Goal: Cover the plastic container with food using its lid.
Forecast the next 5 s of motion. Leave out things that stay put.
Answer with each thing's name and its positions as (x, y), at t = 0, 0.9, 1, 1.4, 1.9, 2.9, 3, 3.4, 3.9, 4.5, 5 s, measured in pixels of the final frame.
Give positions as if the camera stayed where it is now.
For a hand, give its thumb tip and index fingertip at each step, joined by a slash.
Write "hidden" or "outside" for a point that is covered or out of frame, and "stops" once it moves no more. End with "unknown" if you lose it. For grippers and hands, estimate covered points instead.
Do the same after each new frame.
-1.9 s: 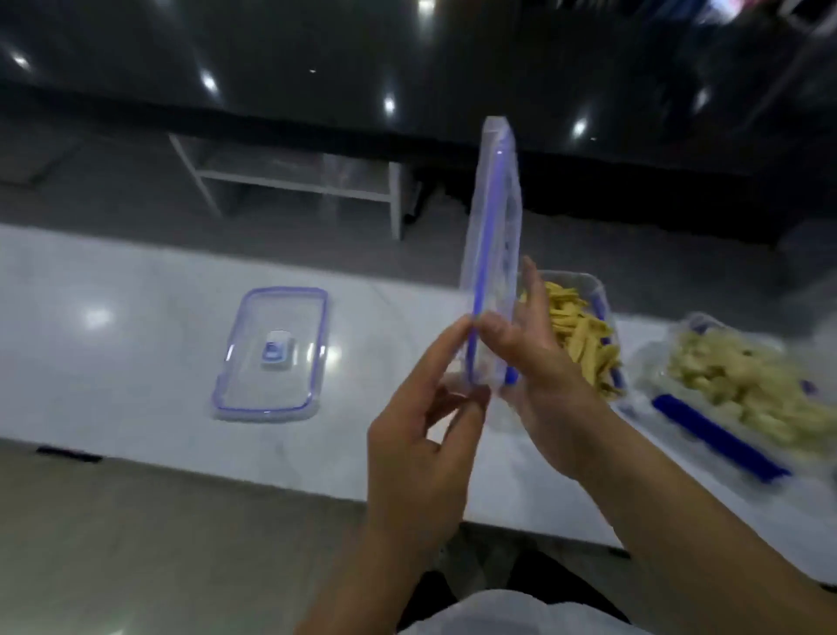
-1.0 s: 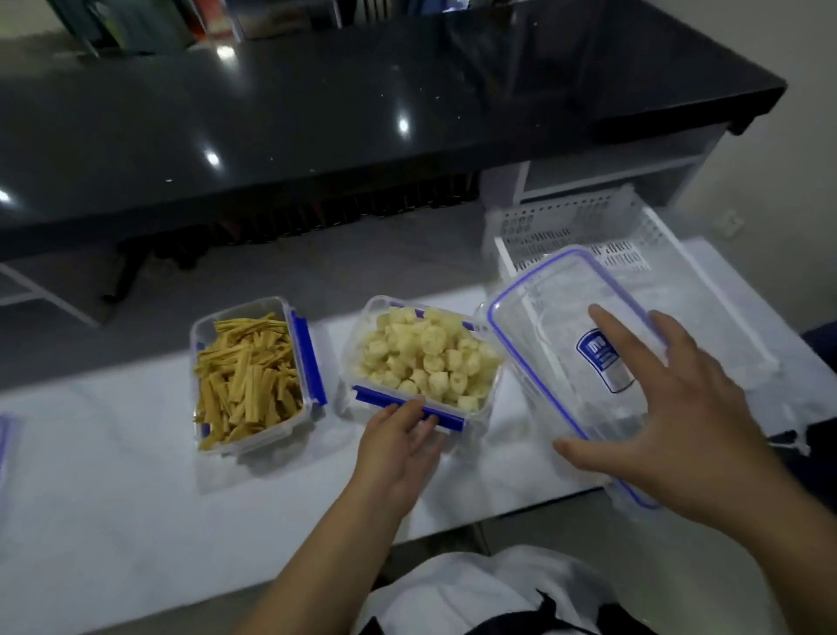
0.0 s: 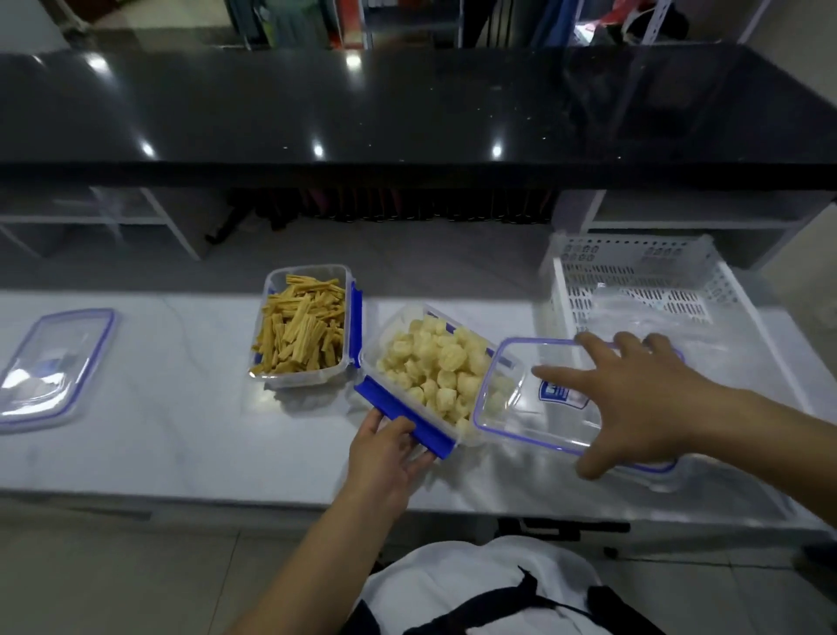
clear lid with blue rim: (575, 397) (514, 355) (485, 387) (464, 357) (429, 372) (413, 414) (421, 412) (421, 412) (419, 410) (496, 340) (506, 336)
plastic container of pale round food pieces: (432, 377) (428, 382) (426, 382) (425, 389) (426, 387) (414, 420) (421, 418) (421, 420) (419, 417) (496, 347) (505, 347)
left hand: (418, 423)/(406, 391) (407, 429)/(388, 399) (410, 426)/(387, 400) (405, 428)/(384, 402) (399, 426)/(386, 397) (388, 427)/(356, 388) (388, 427)/(357, 389) (387, 429)/(356, 391) (416, 445)/(369, 379) (482, 413)/(476, 337) (357, 447)/(337, 369)
right hand: (570, 477)/(530, 359) (514, 425)/(486, 321) (493, 455)/(459, 353) (462, 417)/(452, 318) (402, 428)/(420, 348) (448, 425)/(425, 379) (458, 402)/(461, 332) (456, 403)/(469, 356) (451, 442)/(435, 389) (518, 405)/(519, 353) (381, 410)/(378, 354)

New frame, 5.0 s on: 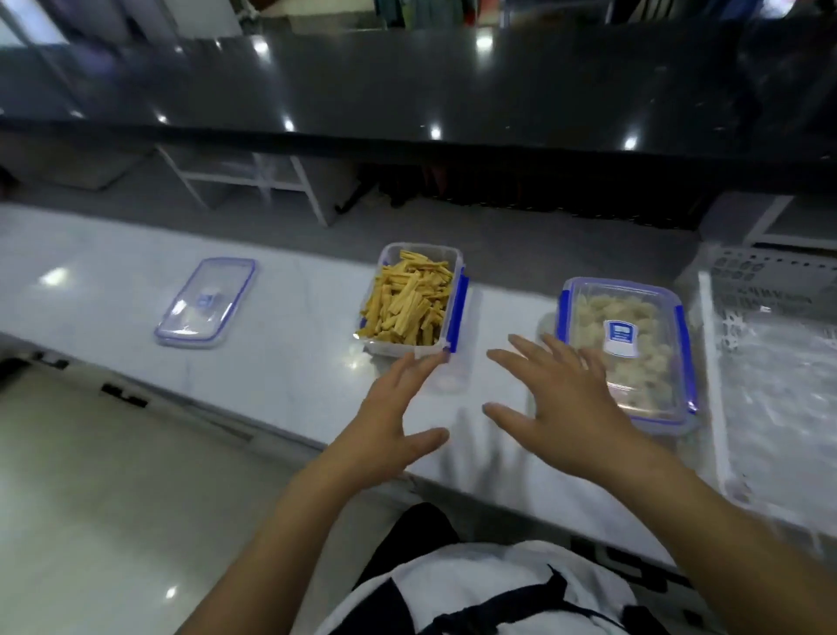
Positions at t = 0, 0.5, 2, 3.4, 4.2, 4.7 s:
clear lid with blue rim: (207, 301) (207, 301) (360, 357) (431, 357) (383, 303) (383, 307)
plastic container of yellow sticks: (413, 300) (413, 300) (413, 300) (382, 315) stops
left hand: (450, 427)/(444, 349) (208, 385)/(176, 341) (314, 293)/(328, 274) (338, 318)/(351, 294) stops
right hand: (481, 397)/(485, 341) (239, 382)/(241, 322) (292, 350)/(390, 322) (379, 346)/(443, 328) (329, 306)/(394, 277) (330, 312)/(392, 282)

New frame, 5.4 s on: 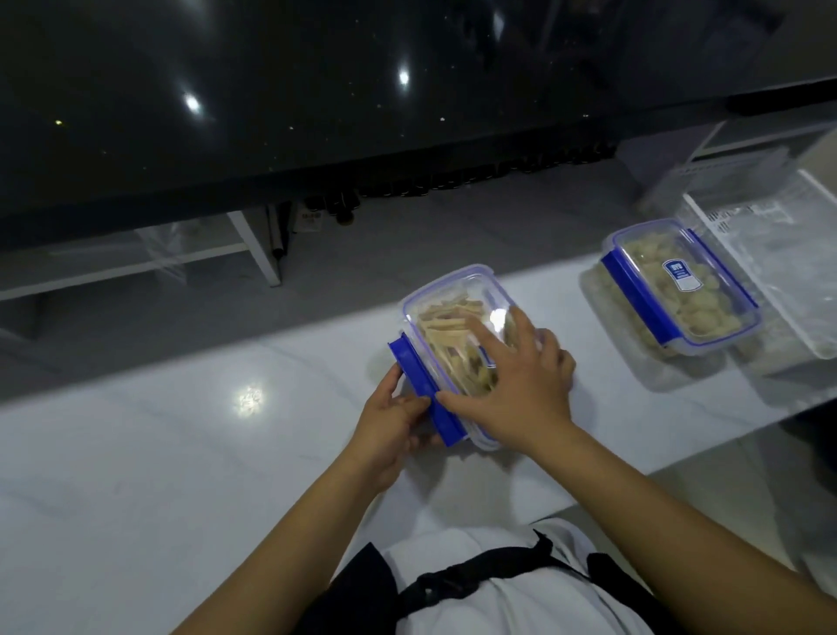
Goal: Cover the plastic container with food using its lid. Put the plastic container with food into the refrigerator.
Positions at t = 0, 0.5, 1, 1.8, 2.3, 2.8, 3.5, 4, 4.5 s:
clear lid with blue rim: (476, 351) (456, 320) (476, 345) (468, 369) (462, 394) (458, 402) (521, 507) outside outside
plastic container of yellow sticks: (467, 367) (475, 378) (475, 372) (464, 378) (462, 401) (457, 410) (520, 513) outside outside
left hand: (431, 398)/(423, 355) (437, 403)/(422, 361) (435, 403)/(422, 361) (440, 373)/(406, 327) (424, 394)/(400, 341) (421, 400)/(396, 347) (462, 507)/(463, 457) (807, 540)/(766, 476) outside
right hand: (442, 392)/(478, 316) (412, 339)/(448, 282) (429, 370)/(467, 303) (446, 403)/(465, 349) (499, 392)/(525, 343) (495, 403)/(505, 387) (569, 533)/(562, 513) outside outside

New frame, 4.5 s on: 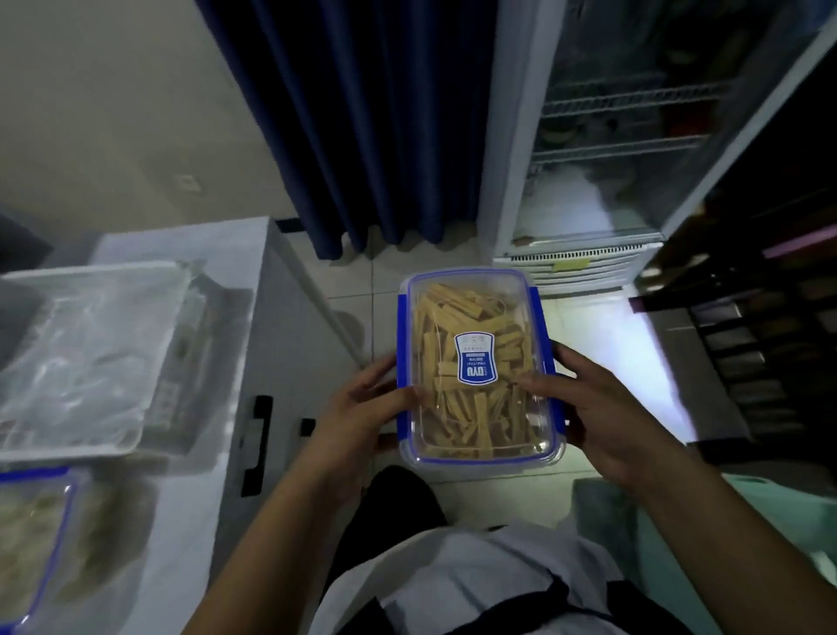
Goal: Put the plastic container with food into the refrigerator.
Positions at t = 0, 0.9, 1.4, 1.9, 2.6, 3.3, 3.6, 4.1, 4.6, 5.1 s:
clear lid with blue rim: (479, 367) (623, 136) (685, 155) outside outside (780, 99) (708, 35) outside (693, 3) (684, 3)
plastic container of yellow sticks: (479, 373) (615, 148) (674, 168) outside outside (775, 107) (704, 43) (702, 2) (693, 10) (684, 11)
glass refrigerator door: (621, 124) (630, 44) (674, 40) outside outside outside stops
left hand: (421, 399)/(411, 355) (567, 6)/(541, 1) (599, 66)/(580, 53) outside outside (685, 183)/(673, 156) (640, 118)/(639, 90) (645, 71)/(627, 65) (660, 52)/(644, 52) (636, 88)/(634, 55)
right hand: (517, 382)/(512, 345) (643, 211)/(666, 208) (695, 237)/(705, 231) outside outside (762, 186)/(766, 170) (712, 109)/(731, 86) (693, 81)/(709, 29) (674, 78)/(672, 64) (667, 97)/(662, 64)

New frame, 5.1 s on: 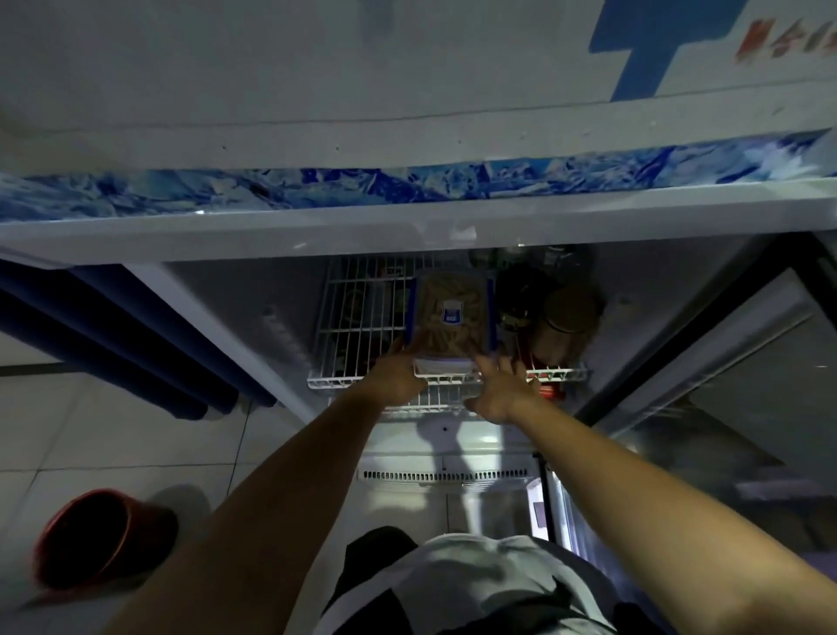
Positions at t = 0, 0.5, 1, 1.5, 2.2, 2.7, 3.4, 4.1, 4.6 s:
left hand: (423, 384)/(429, 330) (429, 419)/(423, 349) (226, 561)/(184, 503) outside unknown
right hand: (463, 403)/(469, 344) (460, 412)/(476, 352) (245, 558)/(256, 481) outside unknown

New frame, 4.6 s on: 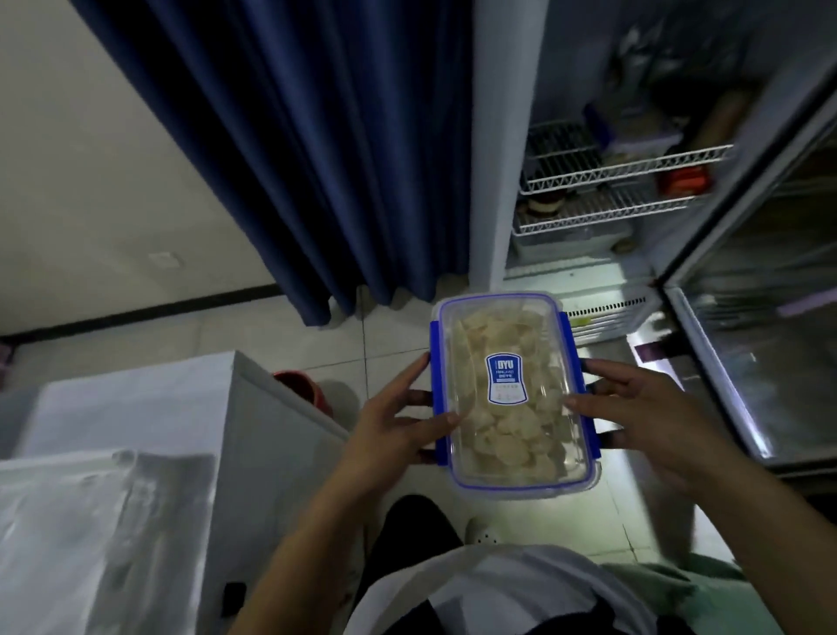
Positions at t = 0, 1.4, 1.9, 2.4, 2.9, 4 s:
clear lid with blue rim: (513, 391) (615, 150) (606, 142) (603, 130) (584, 113) (592, 98)
plastic container of pale round food pieces: (513, 398) (612, 161) (603, 152) (600, 139) (582, 124) (590, 107)
left hand: (457, 415)/(434, 346) (587, 187)/(580, 149) (613, 201)/(594, 153) (588, 193)/(603, 154) (569, 163)/(588, 129) (606, 181)/(596, 138)
right hand: (570, 404)/(563, 357) (631, 179)/(627, 158) (615, 169)/(613, 152) (624, 140)/(621, 131) (631, 179)/(629, 142) (642, 177)/(637, 137)

